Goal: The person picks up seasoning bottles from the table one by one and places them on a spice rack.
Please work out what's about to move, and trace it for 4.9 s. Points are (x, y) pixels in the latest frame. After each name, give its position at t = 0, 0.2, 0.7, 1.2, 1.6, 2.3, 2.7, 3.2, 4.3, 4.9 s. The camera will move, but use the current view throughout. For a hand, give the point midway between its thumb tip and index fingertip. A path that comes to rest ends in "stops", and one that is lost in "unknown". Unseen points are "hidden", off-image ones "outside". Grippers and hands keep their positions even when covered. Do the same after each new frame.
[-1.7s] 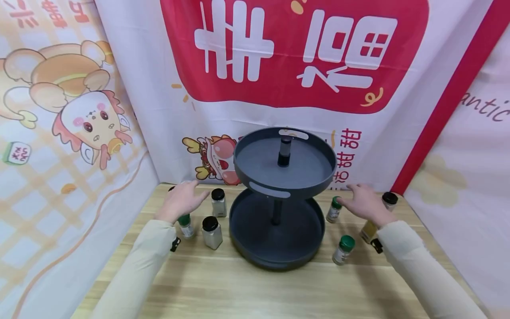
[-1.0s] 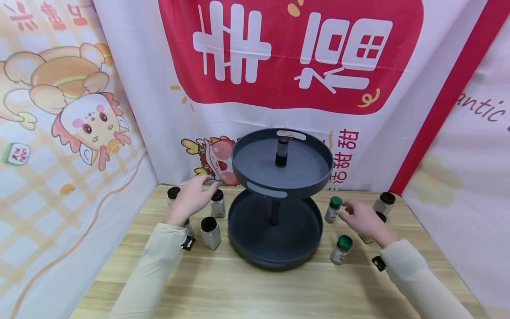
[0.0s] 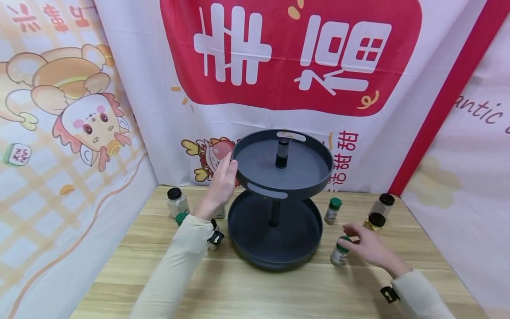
green-capped spice bottle: (340, 252) (340, 252) (340, 252) (340, 251) (341, 251) (346, 238) (348, 229) (348, 217) (350, 184) (351, 167)
right hand: (335, 232) (336, 235) (335, 243) (334, 246) (334, 247) (339, 233) (341, 223) (341, 212) (341, 179) (344, 161)

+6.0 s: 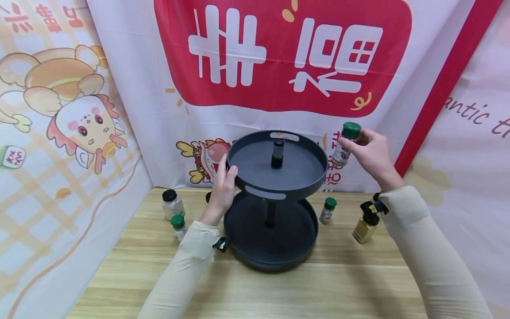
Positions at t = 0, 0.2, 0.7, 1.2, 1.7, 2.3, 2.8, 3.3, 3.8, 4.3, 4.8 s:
green-capped spice bottle: (346, 144) (344, 142) (333, 140) (327, 141) (321, 146) (320, 152) (320, 153) (317, 154) stops
right hand: (339, 137) (336, 135) (327, 132) (319, 134) (314, 140) (313, 145) (312, 147) (313, 147) (327, 156) (337, 177) (350, 192)

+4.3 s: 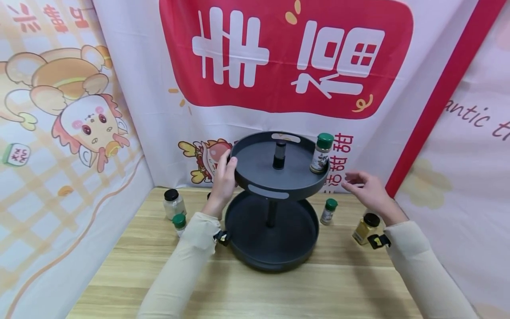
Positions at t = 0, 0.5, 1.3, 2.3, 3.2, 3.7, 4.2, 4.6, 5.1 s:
black-capped jar of yellow powder: (366, 229) (366, 229) (366, 229) (367, 228) (366, 228) (366, 227) (367, 226) (367, 223) (363, 215)
right hand: (339, 178) (351, 194) (368, 212) (363, 223) (360, 223) (361, 223) (363, 222) (364, 218) (359, 211)

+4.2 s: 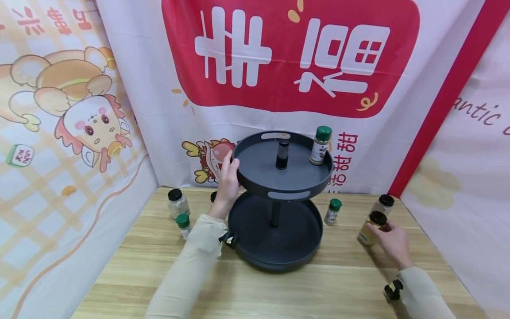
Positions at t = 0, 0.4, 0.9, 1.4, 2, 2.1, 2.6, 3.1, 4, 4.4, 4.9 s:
black-capped jar of yellow powder: (372, 228) (372, 225) (368, 216) (366, 210) (362, 202) (362, 201) (362, 196) (362, 188) (361, 172) (362, 165) (359, 157)
right hand: (368, 223) (369, 219) (364, 212) (364, 210) (359, 200) (359, 199) (357, 192) (356, 183) (356, 165) (356, 159) (355, 148)

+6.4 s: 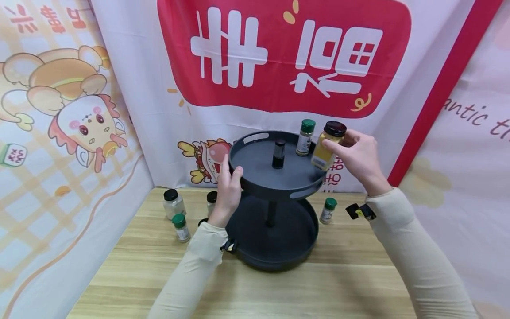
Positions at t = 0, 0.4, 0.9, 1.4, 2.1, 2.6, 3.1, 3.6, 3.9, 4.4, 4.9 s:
black-capped jar of yellow powder: (328, 146) (322, 148) (317, 155) stops
right hand: (323, 136) (318, 140) (313, 148) (312, 154) (313, 154) (314, 155) (326, 159) (336, 175) (337, 187) (339, 199) (337, 204)

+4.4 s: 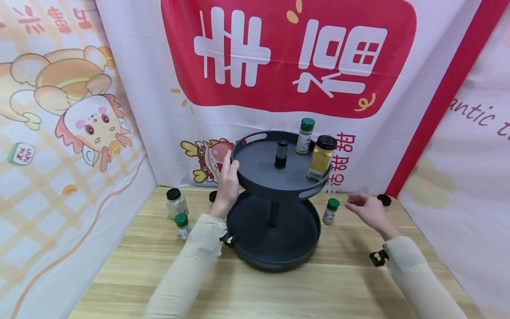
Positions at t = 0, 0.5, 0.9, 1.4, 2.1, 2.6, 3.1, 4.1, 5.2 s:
green-capped spice bottle: (330, 211) (330, 211) (330, 211) (329, 211) (329, 211) (329, 211) (329, 211) (330, 211) (337, 200)
right hand: (342, 199) (340, 204) (337, 206) (331, 206) (326, 207) (326, 207) (325, 207) (326, 207) (333, 195)

